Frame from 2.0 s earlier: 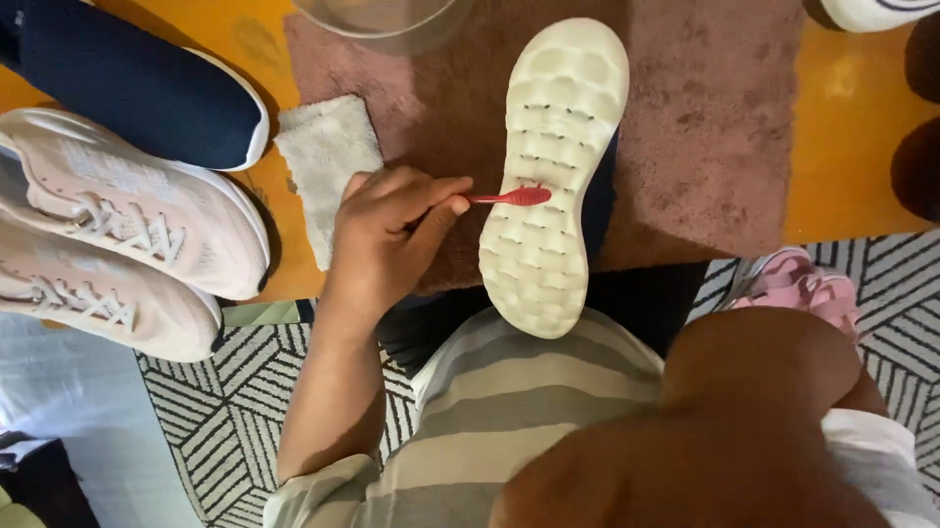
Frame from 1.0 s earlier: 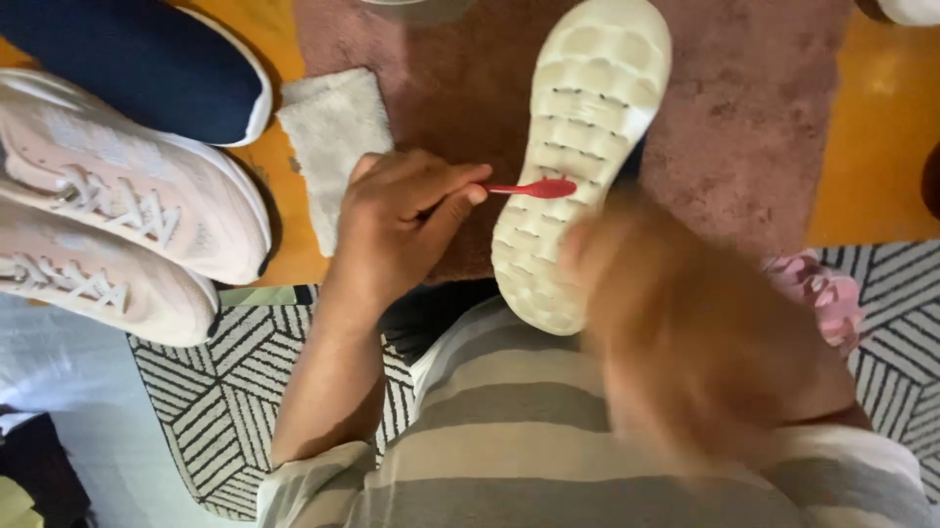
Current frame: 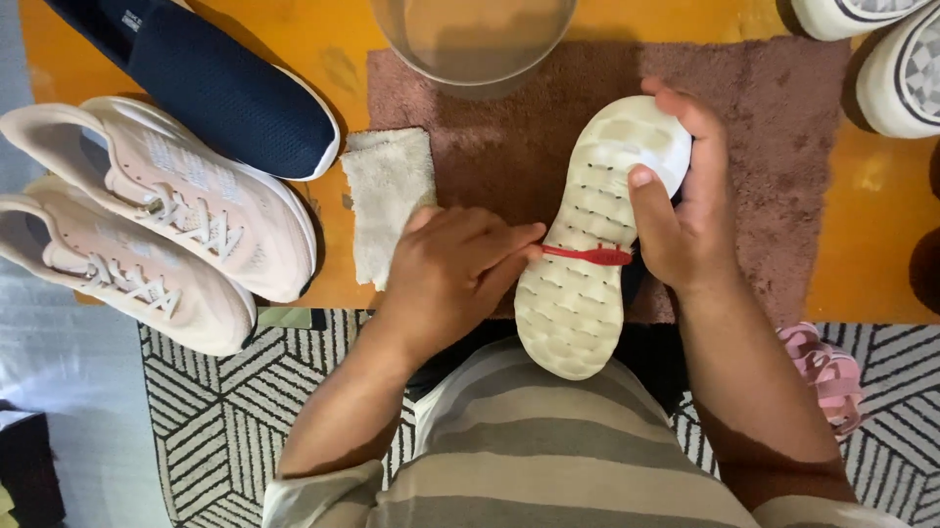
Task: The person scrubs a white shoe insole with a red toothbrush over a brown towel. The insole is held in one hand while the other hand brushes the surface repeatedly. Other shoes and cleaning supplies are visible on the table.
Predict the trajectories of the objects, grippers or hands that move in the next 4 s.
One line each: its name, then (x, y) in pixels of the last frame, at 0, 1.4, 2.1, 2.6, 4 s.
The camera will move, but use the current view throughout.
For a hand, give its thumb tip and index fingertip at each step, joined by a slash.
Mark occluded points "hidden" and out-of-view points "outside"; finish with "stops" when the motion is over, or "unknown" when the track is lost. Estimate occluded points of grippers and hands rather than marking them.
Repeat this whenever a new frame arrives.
red toothbrush: (576, 254) (510, 221) (564, 233) (552, 229) (563, 223)
left hand: (534, 252)/(538, 234) (479, 222)/(485, 210) (526, 232)/(531, 213) (513, 226)/(521, 209) (525, 221)/(529, 208)
right hand: (638, 169)/(661, 99) (639, 169)/(657, 100) (659, 168)/(659, 97) (662, 162)/(657, 98) (667, 160)/(665, 98)

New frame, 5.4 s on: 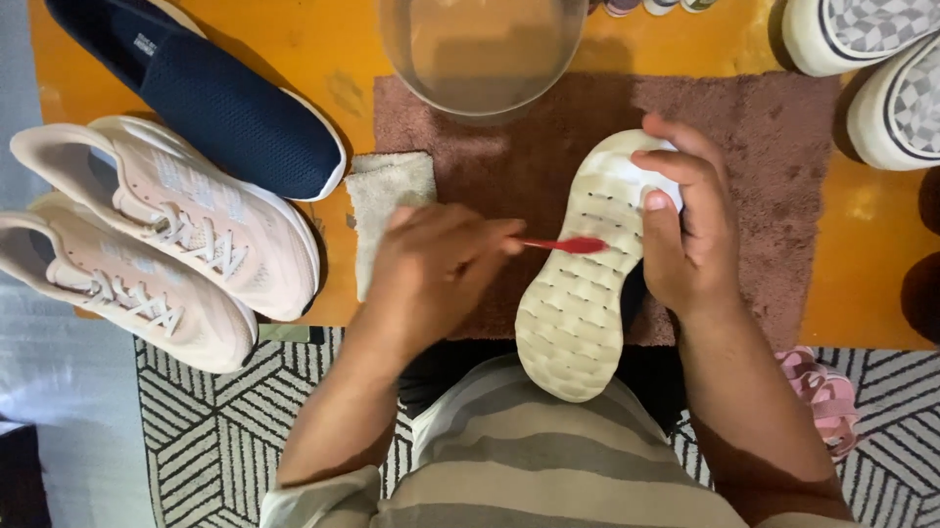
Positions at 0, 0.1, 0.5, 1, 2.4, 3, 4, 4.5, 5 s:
red toothbrush: (552, 245) (583, 251) (547, 241) (506, 223) (548, 289) (518, 285) (561, 300) (572, 320) (547, 313)
left hand: (517, 246)/(522, 228) (541, 247)/(546, 232) (510, 242)/(515, 224) (474, 231)/(479, 210) (512, 286)/(519, 280) (489, 292)/(492, 270) (525, 285)/(531, 283) (541, 309)/(542, 293) (518, 307)/(519, 283)

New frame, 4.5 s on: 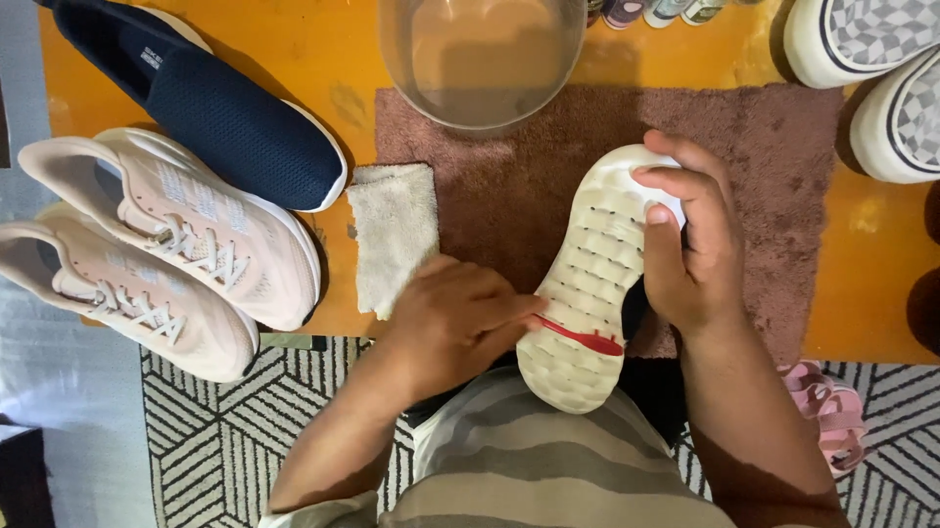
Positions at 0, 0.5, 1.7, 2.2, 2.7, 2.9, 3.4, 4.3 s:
red toothbrush: (573, 334) (547, 327) (563, 326) (544, 323) (518, 308) (567, 325) (556, 318) (520, 278)
left hand: (541, 324)/(542, 307) (518, 321)/(519, 297) (529, 312)/(535, 300) (509, 312)/(519, 295) (484, 303)/(495, 284) (532, 311)/(539, 297) (517, 302)/(529, 289) (491, 274)/(498, 261)

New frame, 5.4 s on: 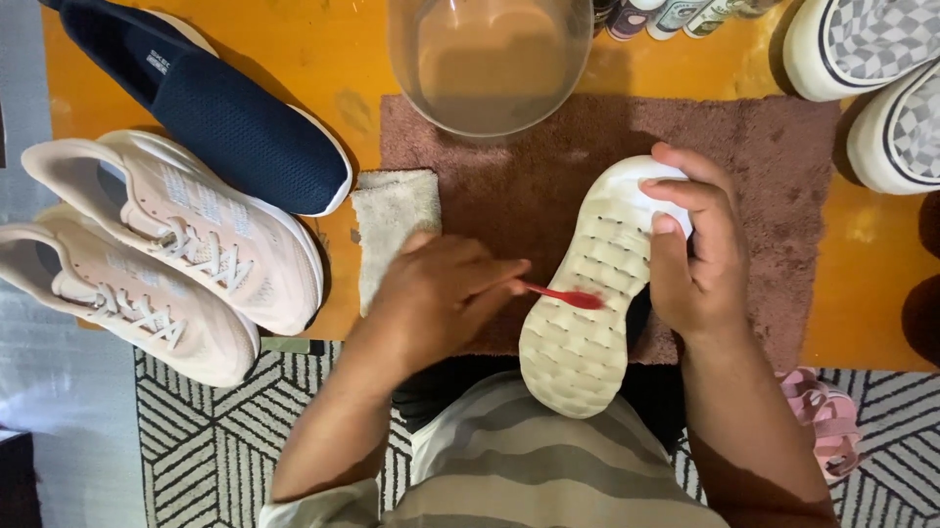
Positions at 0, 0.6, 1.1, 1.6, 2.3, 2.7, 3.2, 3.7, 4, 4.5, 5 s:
red toothbrush: (555, 293) (576, 308) (586, 302) (563, 293) (587, 293) (534, 276) (523, 264) (545, 254) (565, 271) (544, 261) (512, 232)
left hand: (521, 287)/(527, 272) (538, 296)/(546, 278) (544, 287)/(552, 270) (526, 290)/(535, 271) (544, 283)/(551, 264) (497, 272)/(507, 257) (493, 261)/(501, 244) (510, 249)/(515, 240) (525, 266)/(529, 250) (506, 265)/(513, 242) (473, 231)/(482, 217)

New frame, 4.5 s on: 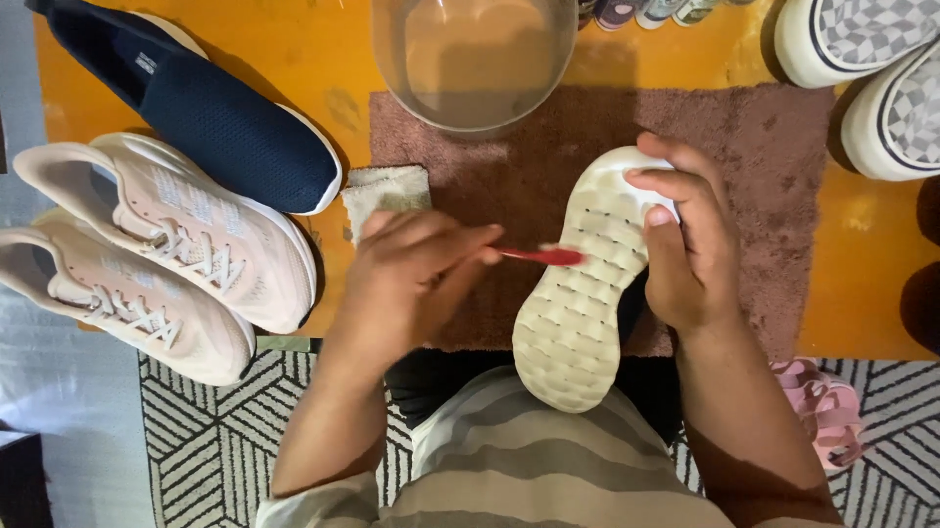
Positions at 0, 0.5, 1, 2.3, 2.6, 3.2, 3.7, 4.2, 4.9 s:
red toothbrush: (532, 255) (500, 226) (528, 227) (533, 196) (565, 198) (527, 199) (528, 201) (541, 173) (598, 227)
left hand: (494, 260)/(500, 237) (461, 226)/(470, 212) (493, 227)/(505, 213) (494, 206)/(502, 186) (522, 206)/(530, 186) (489, 209)/(496, 194) (489, 208)/(491, 191) (501, 187)/(504, 174) (552, 232)/(555, 213)
right hand: (660, 203)/(630, 178) (667, 206)/(630, 182) (664, 204)/(627, 180) (656, 220)/(666, 144) (658, 217)/(661, 146) (652, 218)/(652, 145) (649, 219)/(650, 144) (649, 222)/(655, 148) (648, 217)/(641, 155)

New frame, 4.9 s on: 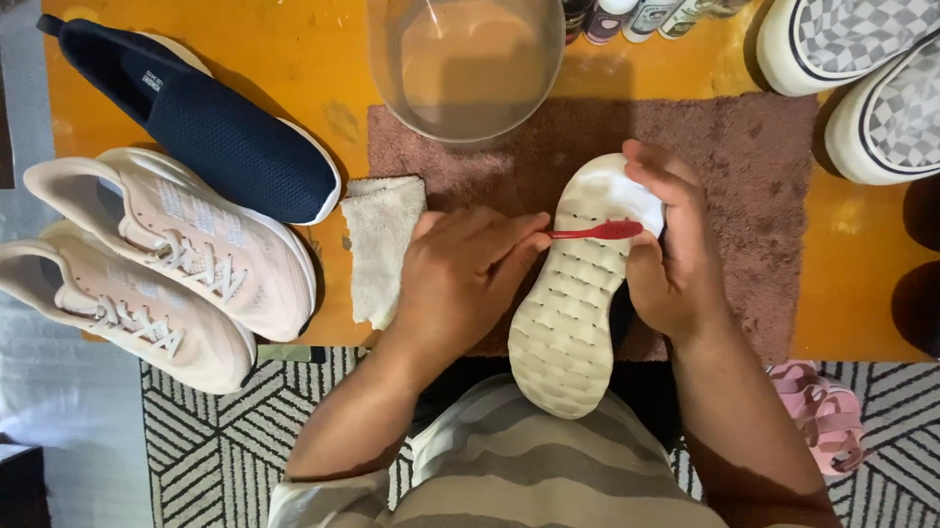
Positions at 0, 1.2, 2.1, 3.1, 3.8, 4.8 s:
red toothbrush: (589, 233) (565, 250) (561, 275) (517, 271) (519, 291) (525, 310)
left hand: (545, 238)/(547, 220) (525, 251)/(530, 241) (517, 276)/(523, 264) (481, 276)/(487, 260) (483, 292)/(489, 279) (494, 307)/(492, 292)
right hand: (637, 223)/(629, 163) (667, 238)/(601, 205) (662, 235)/(597, 207) (625, 237)/(596, 206) (627, 237)/(597, 206) (600, 233)/(597, 208)

